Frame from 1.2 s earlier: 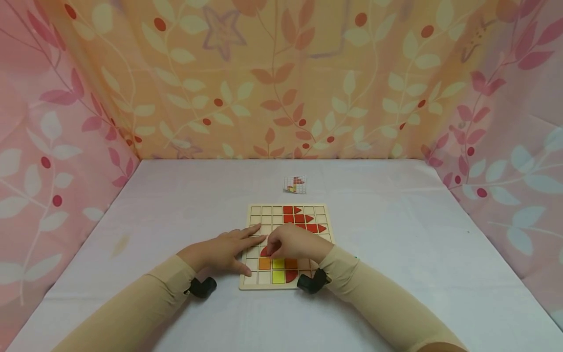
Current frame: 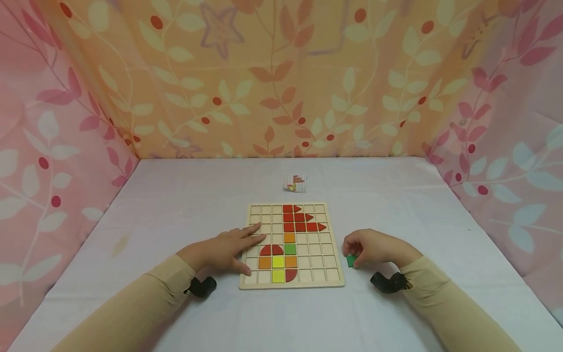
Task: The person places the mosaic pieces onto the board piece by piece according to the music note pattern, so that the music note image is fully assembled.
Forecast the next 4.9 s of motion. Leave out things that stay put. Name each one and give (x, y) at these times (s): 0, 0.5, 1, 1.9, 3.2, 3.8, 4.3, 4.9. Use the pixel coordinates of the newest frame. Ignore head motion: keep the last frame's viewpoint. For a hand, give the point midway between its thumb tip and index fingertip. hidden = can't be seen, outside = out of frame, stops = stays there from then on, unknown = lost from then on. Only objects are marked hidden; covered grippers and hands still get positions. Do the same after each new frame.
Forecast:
green quarter-circle mosaic piece: (351, 260) (349, 264) (314, 246) (268, 274) (265, 278) stops
right hand: (352, 264) (352, 265) (314, 252) (264, 270) (266, 281) (256, 277) (259, 277) (267, 283)

